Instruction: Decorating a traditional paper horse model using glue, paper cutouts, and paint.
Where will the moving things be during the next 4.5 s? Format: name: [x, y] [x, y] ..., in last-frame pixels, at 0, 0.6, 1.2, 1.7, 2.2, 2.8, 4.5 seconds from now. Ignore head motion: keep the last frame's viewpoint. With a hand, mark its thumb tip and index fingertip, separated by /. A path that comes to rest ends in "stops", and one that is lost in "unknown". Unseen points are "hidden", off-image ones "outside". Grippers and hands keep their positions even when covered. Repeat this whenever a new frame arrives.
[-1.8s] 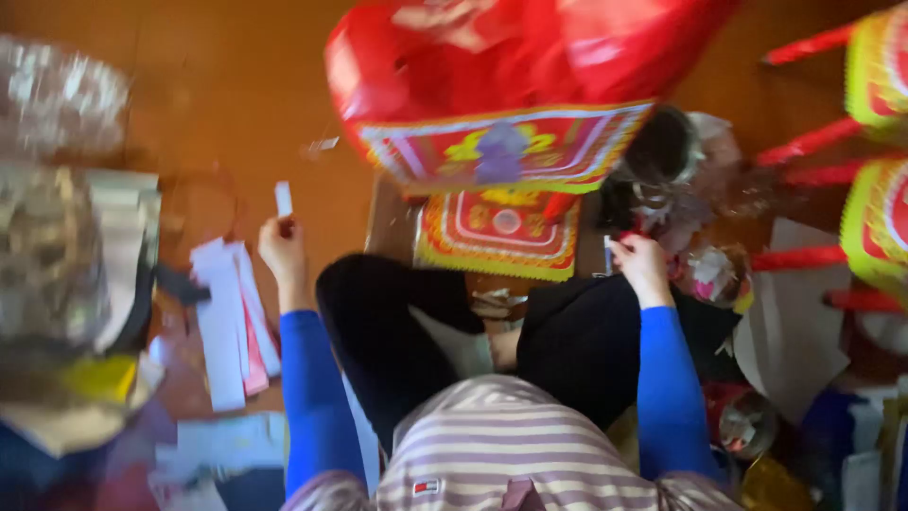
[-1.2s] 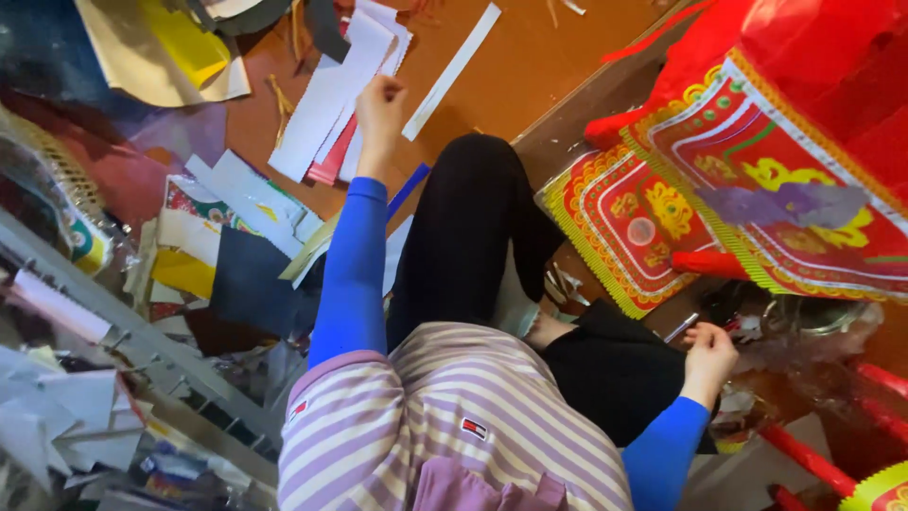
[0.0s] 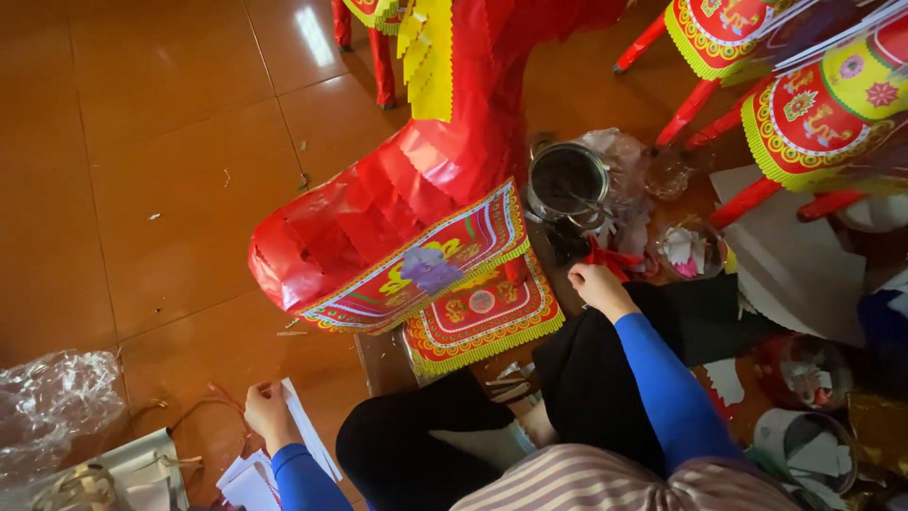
white fringed paper tassel: hidden [285, 435] [515, 289] [543, 228] [561, 129] [559, 50] [528, 50]
left hand: [274, 375]/[270, 378] [276, 414]/[272, 413] [524, 310]/[524, 306] [561, 251]/[563, 240] [556, 130]/[510, 70] outside [416, 30]/outside
right hand: [574, 278]/[570, 281] [569, 269]/[562, 268] [535, 318]/[535, 301] [570, 247]/[572, 233] [625, 35]/[644, 34] outside [547, 91]/[543, 79]

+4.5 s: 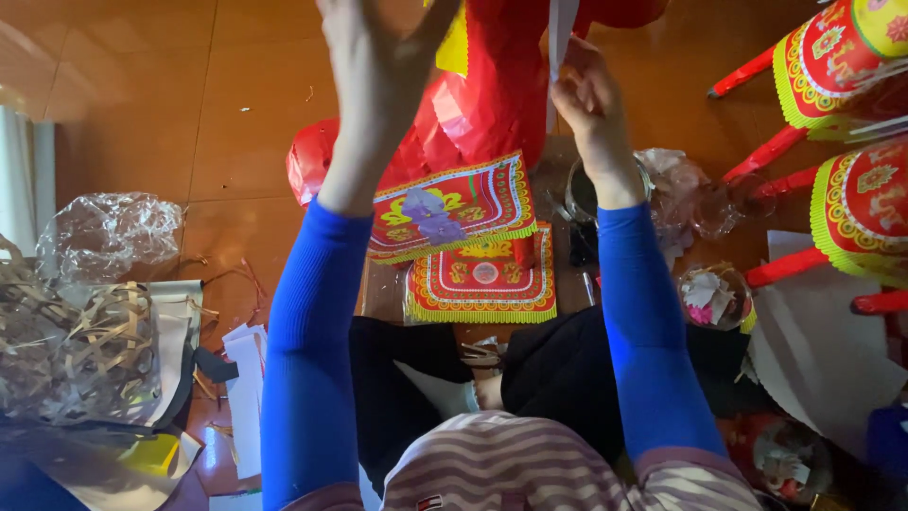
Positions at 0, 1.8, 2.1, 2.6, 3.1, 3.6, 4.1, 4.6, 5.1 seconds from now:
left hand: outside [387, 294]/[411, 285] [387, 291]/[408, 284] [387, 286]/[409, 278] [396, 286]/[418, 278] stops
right hand: [550, 83]/[550, 71] [722, 305]/[727, 302] [728, 288]/[727, 285] [735, 267]/[735, 266] [755, 270]/[755, 271] [734, 277]/[734, 275] [760, 266]/[758, 267] [778, 240]/[776, 239] [760, 268]/[765, 259]

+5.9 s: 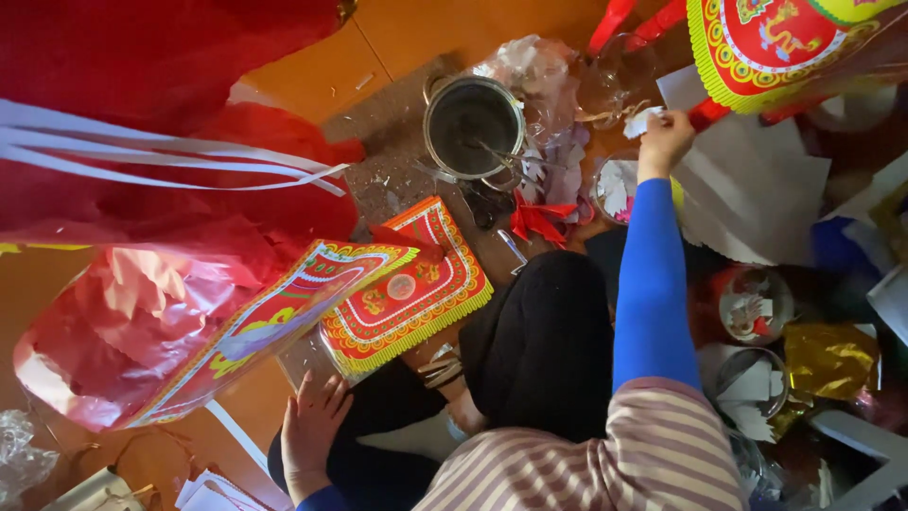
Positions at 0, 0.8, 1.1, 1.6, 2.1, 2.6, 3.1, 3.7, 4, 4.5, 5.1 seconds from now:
feathered paper eye cutout: [645, 122] [640, 149] [624, 179] [435, 154] [414, 228] [383, 340] [289, 411] outside outside outside hidden
left hand: [290, 393]/[310, 367] [292, 398]/[309, 371] [280, 408]/[301, 378] [273, 422]/[295, 392] [274, 423]/[293, 393] [392, 364]/[393, 347] [284, 405]/[284, 396] outside outside outside outside
right hand: [654, 116]/[655, 114] [661, 123]/[662, 129] [634, 180]/[633, 173] [438, 144]/[442, 147] [435, 192]/[431, 192] [397, 333]/[399, 336] [347, 447]/[321, 408] unknown

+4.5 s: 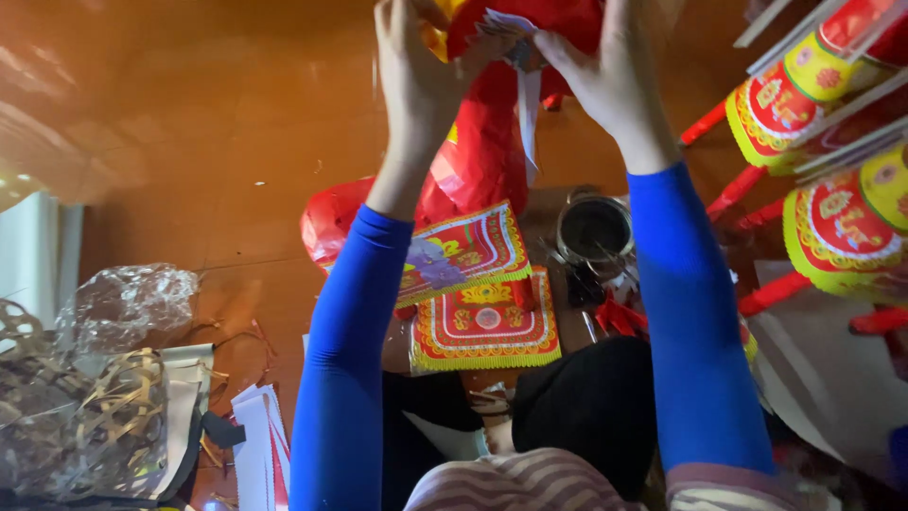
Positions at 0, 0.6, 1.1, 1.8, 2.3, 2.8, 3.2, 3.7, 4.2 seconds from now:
ornate paper saddle cutout with white back: hidden hidden hidden hidden hidden [648, 421] [700, 454] [575, 368] [556, 379]
left hand: [499, 40]/[439, 22] [368, 116]/[325, 92] [406, 360]/[398, 357] [414, 361]/[414, 357] [414, 362]/[413, 358] [414, 358]/[413, 354] [419, 364]/[419, 362] [519, 385]/[530, 373] [540, 387]/[536, 398]

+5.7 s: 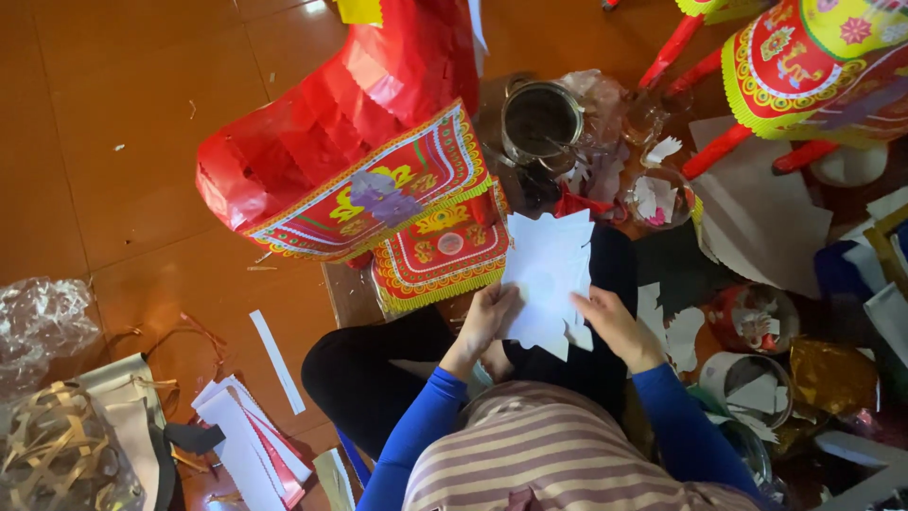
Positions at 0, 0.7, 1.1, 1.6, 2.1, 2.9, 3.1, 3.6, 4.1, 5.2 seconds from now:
ornate paper saddle cutout with white back: [546, 277] [433, 271] [435, 276] [424, 271] [432, 276] [417, 260] [417, 254] [408, 256] [414, 258] [427, 256]
stack of white-backed paper cutouts: [579, 329] [668, 341] [663, 336] [657, 330] [650, 322] stops
thin glue stick: [563, 148] [563, 148] [549, 135] [549, 143] [537, 163] [548, 177] [516, 268] [385, 251] [411, 237] [476, 269]
left hand: [519, 285]/[519, 295] [426, 283]/[432, 288] [420, 287]/[424, 290] [411, 281]/[416, 284] [413, 279]/[416, 285] [402, 268]/[405, 270] [403, 258]/[406, 262] [401, 262]/[407, 264] [414, 265]/[415, 264] [446, 292]/[417, 267]
right hand: [585, 295]/[581, 300] [677, 323]/[696, 314] [538, 154]/[545, 141] [561, 143]/[558, 144] [538, 180]/[541, 166] [561, 195]/[548, 202] [517, 262]/[511, 262] [418, 264]/[403, 253] [434, 257]/[422, 240] [491, 282]/[483, 271]

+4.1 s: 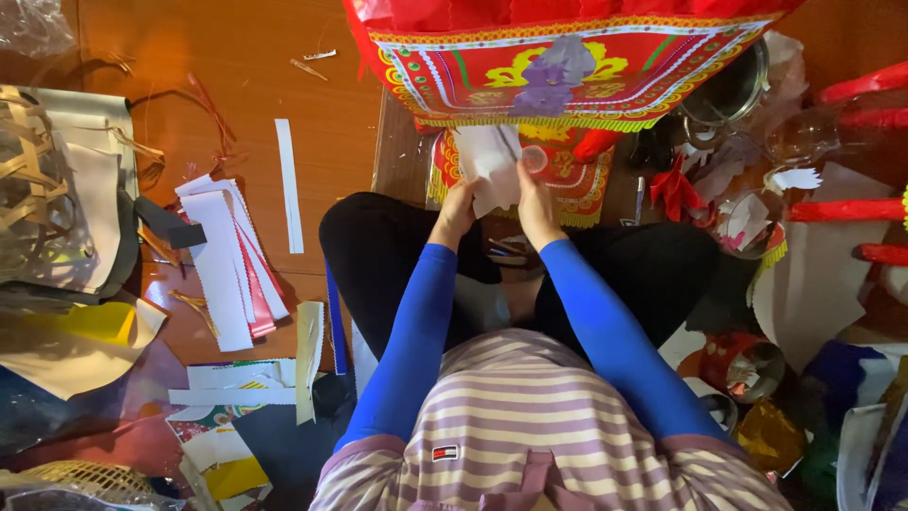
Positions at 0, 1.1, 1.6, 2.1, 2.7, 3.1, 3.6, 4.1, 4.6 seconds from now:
ornate paper saddle cutout with white back: [490, 165] [502, 169] [504, 172] [498, 163] [495, 170] [504, 172] [503, 197] [533, 202] [514, 171]
thin glue stick: [509, 146] [559, 218] [547, 166] [515, 143] [518, 260] [615, 243] [665, 127] hidden hidden
left hand: [488, 174]/[486, 171] [502, 217]/[486, 175] [502, 201]/[486, 177] [508, 215]/[490, 175] [487, 183]/[471, 182] [504, 220]/[486, 174] [492, 199]/[494, 201] [499, 231]/[490, 185] [470, 192]/[473, 186]
right hand: [525, 184]/[522, 158] [572, 244]/[567, 226] [564, 210]/[557, 188] [539, 181]/[529, 156] [540, 272]/[534, 264] [624, 266]/[620, 251] [656, 154]/[649, 150] [562, 221]/[556, 211] [582, 191]/[584, 191]

